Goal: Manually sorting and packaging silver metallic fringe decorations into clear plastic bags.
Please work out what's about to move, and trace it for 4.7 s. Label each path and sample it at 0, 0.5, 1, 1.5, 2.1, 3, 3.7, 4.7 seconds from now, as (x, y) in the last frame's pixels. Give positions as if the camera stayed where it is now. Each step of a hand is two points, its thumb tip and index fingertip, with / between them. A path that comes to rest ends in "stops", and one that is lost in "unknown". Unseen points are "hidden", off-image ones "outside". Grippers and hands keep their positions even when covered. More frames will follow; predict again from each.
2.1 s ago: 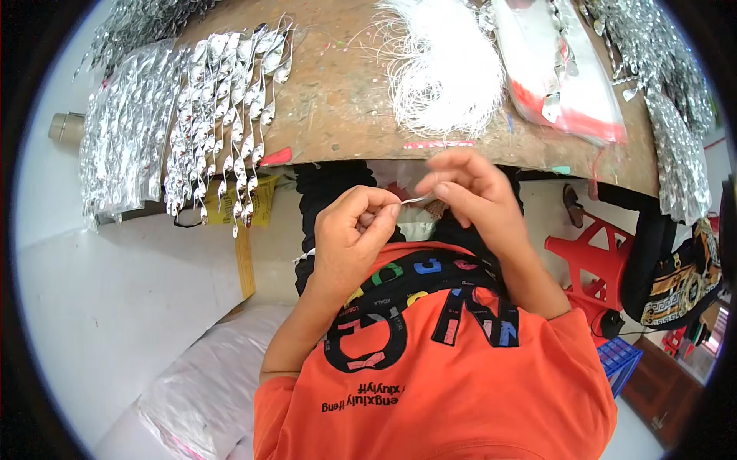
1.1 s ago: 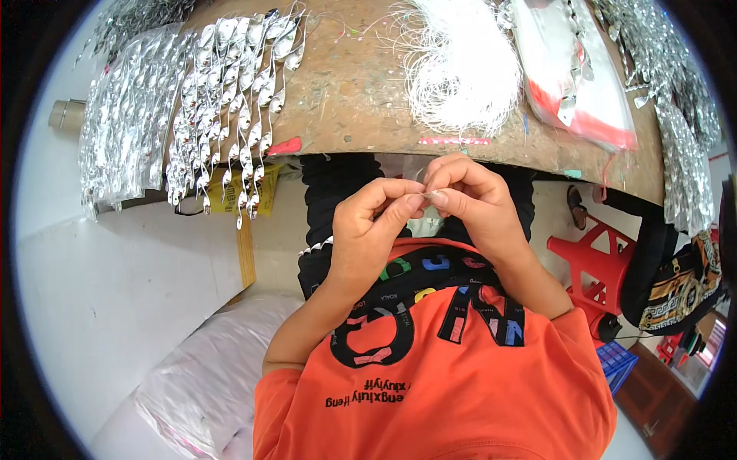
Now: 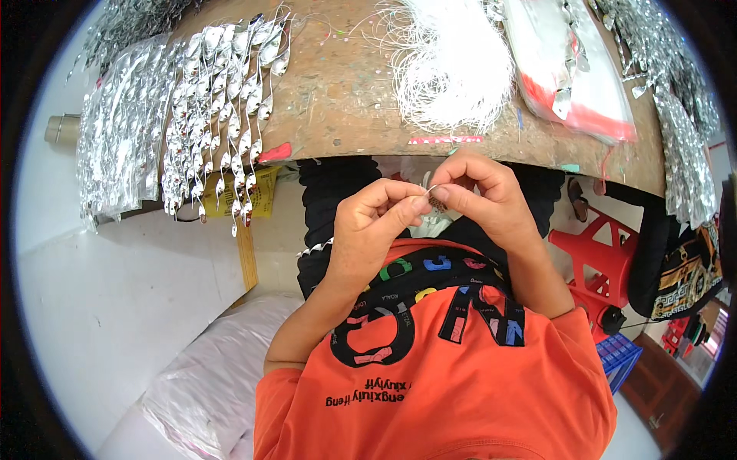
twisted silver metal strip: (319, 246) (319, 247) (320, 245) (309, 254) (315, 253) (310, 257) (452, 208) (259, 96)
thin white string: (427, 187) (426, 188) (416, 191) (422, 200) (422, 200) (420, 200) (524, 143) hidden
left hand: (417, 201)/(421, 196) (418, 196)/(421, 193) (411, 196)/(411, 196) (404, 199)/(406, 197) (413, 199)/(416, 196) (415, 203)/(415, 203) (419, 240)/(427, 217) (268, 160)/(259, 135)
right hand: (441, 193)/(439, 190) (442, 192)/(440, 186) (429, 192)/(429, 184) (433, 198)/(430, 185) (434, 199)/(433, 192) (434, 205)/(426, 189) (566, 108)/(560, 105) (493, 41)/(489, 35)

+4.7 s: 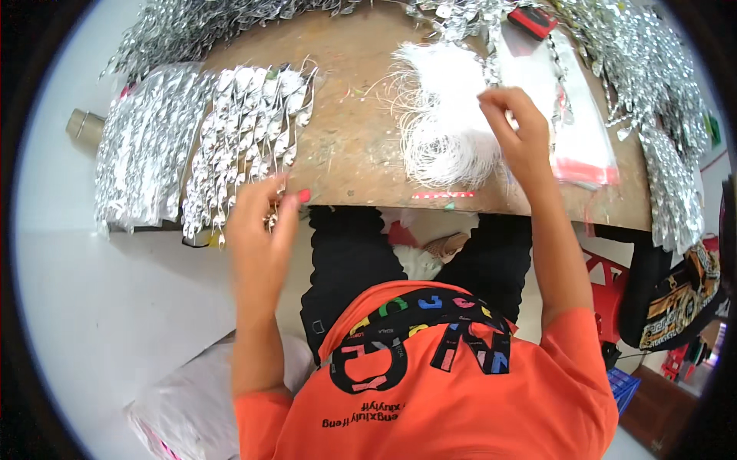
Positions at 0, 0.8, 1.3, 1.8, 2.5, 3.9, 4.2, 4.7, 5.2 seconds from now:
twisted silver metal strip: hidden (515, 62) (439, 282) (402, 240) (401, 241) (392, 259) (392, 261) (402, 257) (401, 253)
thin white string: hidden hidden hidden hidden (460, 221) (426, 231) (425, 243) (421, 247) (434, 235)
left hand: (291, 202)/(285, 179) (371, 262)/(373, 246) (443, 301)/(454, 250) (384, 268)/(391, 242) (390, 267)/(396, 246) (394, 266)/(396, 244) (405, 256)/(412, 239) (406, 235)/(413, 240) (406, 263)/(403, 244)
right hand: (489, 106)/(487, 99) (497, 49)/(491, 37) (450, 284)/(450, 270) (522, 194)/(522, 189) (462, 266)/(458, 266) (438, 238)/(435, 223) (436, 249)/(430, 237) (432, 249)/(425, 237) (441, 228)/(439, 228)

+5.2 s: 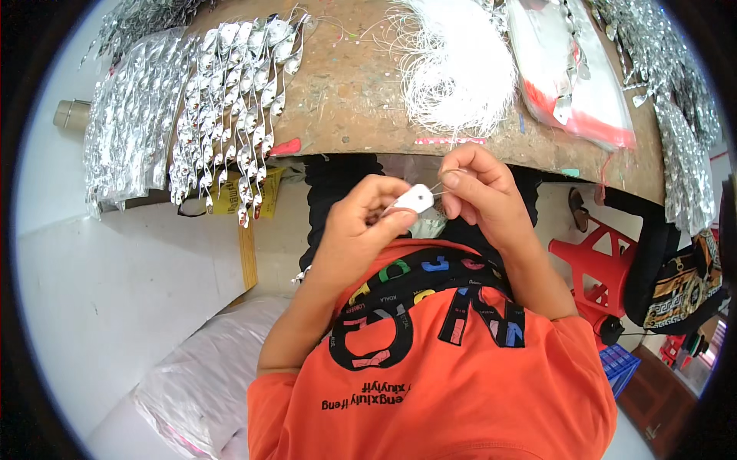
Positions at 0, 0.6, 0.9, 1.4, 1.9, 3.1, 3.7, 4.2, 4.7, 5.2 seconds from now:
twisted silver metal strip: (403, 205) (351, 237) (355, 236) (313, 248) (315, 245) (317, 245) (313, 247) (312, 247) (316, 246) (310, 249)
thin white string: (440, 184) (398, 204) (399, 205) (421, 195) (411, 205) (419, 198) (415, 203) (415, 204) (422, 200) (423, 193)
left hand: (408, 217)/(405, 196) (353, 246)/(348, 235) (355, 247)/(351, 233) (404, 211)/(407, 198) (402, 212)/(402, 208) (410, 206)/(412, 205) (403, 199)/(409, 200) (403, 202)/(402, 201) (409, 204)/(412, 201) (404, 203)/(406, 202)
right hand: (448, 176)/(445, 176) (434, 174)/(430, 176) (436, 174)/(431, 177) (441, 175)/(439, 177) (430, 210)/(423, 198) (432, 200)/(429, 191) (429, 204)/(426, 195) (423, 205)/(422, 196) (437, 198)/(435, 195) (423, 210)/(413, 183)

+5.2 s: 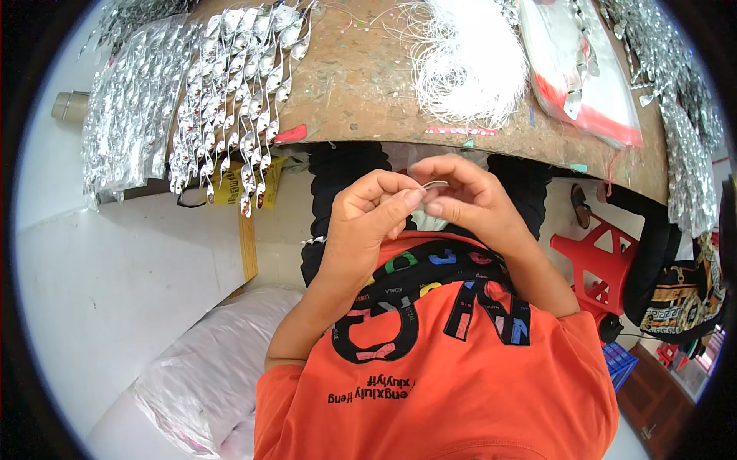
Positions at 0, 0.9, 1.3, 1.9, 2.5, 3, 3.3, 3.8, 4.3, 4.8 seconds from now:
twisted silver metal strip: (316, 240) (316, 249) (320, 270) (334, 278) (330, 142) (252, 115) (249, 95) (250, 99) hidden hidden
twisted silver metal strip: hidden hidden hidden hidden hidden hidden outside outside (344, 185) (348, 177)
thin white string: (433, 184) (442, 197) (451, 220) hidden hidden hidden hidden hidden hidden hidden
left hand: (413, 193)/(416, 192) (420, 208)/(423, 202) (419, 222)/(424, 218) (459, 262)/(464, 259) (331, 200)/(336, 187) (246, 133)/(234, 116) (248, 139)/(239, 120) (246, 177)/(235, 149) (349, 199)/(357, 157) (337, 200)/(345, 194)
right hand: (432, 201)/(422, 174) (453, 192)/(445, 176) (434, 236)/(426, 204) (455, 204)/(456, 207) (515, 78)/(507, 72) (505, 97)/(499, 90) (498, 5)/outside outside (388, 217)/(388, 194) (466, 127)/(467, 122)

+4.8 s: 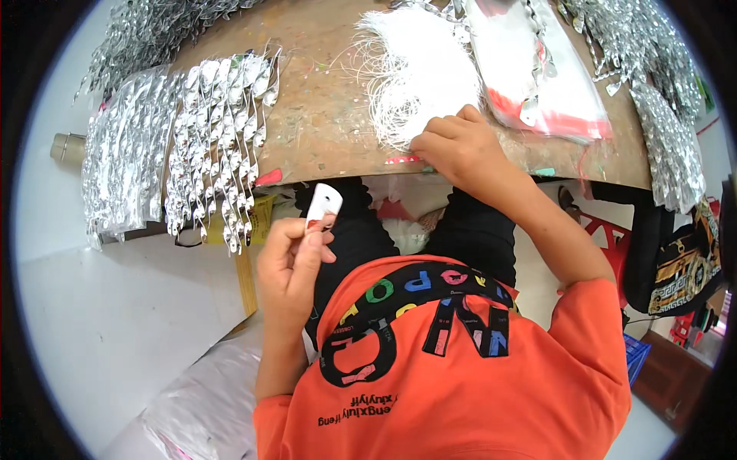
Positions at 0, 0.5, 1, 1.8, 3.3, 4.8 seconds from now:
twisted silver metal strip: (319, 213) (335, 203) (356, 192) (384, 198) (379, 195) hidden
thin white string: hidden hidden (396, 179) (410, 200) (404, 193) hidden
left hand: (311, 234)/(318, 228) (358, 220)/(359, 203) (389, 207)/(388, 204) (381, 222)/(393, 208) (385, 220)/(387, 203) (412, 196)/(416, 203)
right hand: (427, 153)/(426, 147) (419, 170)/(417, 168) (413, 211)/(406, 204) (427, 203)/(426, 198) (424, 205)/(423, 205) (424, 217)/(415, 200)

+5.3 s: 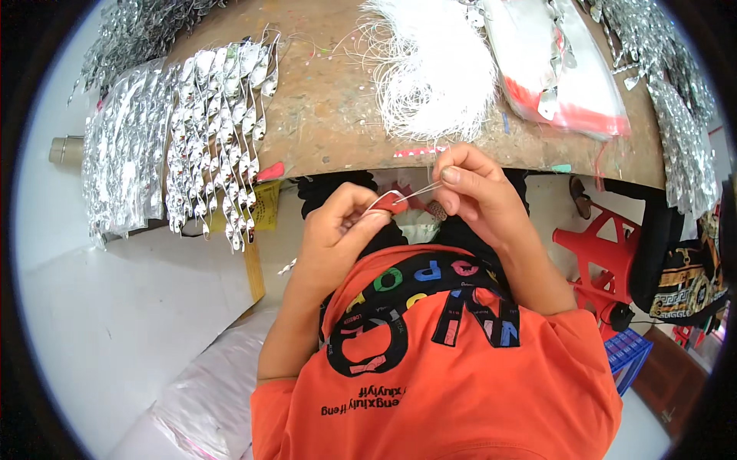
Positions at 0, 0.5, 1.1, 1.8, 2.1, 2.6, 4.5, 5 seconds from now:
twisted silver metal strip: (383, 206) (350, 232) (305, 266) stops
thin white string: (419, 192) (390, 201) (410, 203) (399, 187) (391, 197) (397, 203) (402, 215) (395, 211)
left hand: (381, 219)/(377, 211) (350, 240)/(346, 234) (396, 213)/(400, 208) (391, 216)/(393, 216) (394, 220)/(396, 215) (386, 208)/(394, 201) (384, 215)/(387, 212) (387, 209)/(388, 208)
right hand: (446, 171)/(443, 176) (426, 166)/(418, 171) (422, 190)/(413, 189) (410, 222)/(399, 211) (413, 204)/(409, 198) (410, 208)/(408, 201) (411, 205)/(405, 196) (408, 210)/(402, 203)

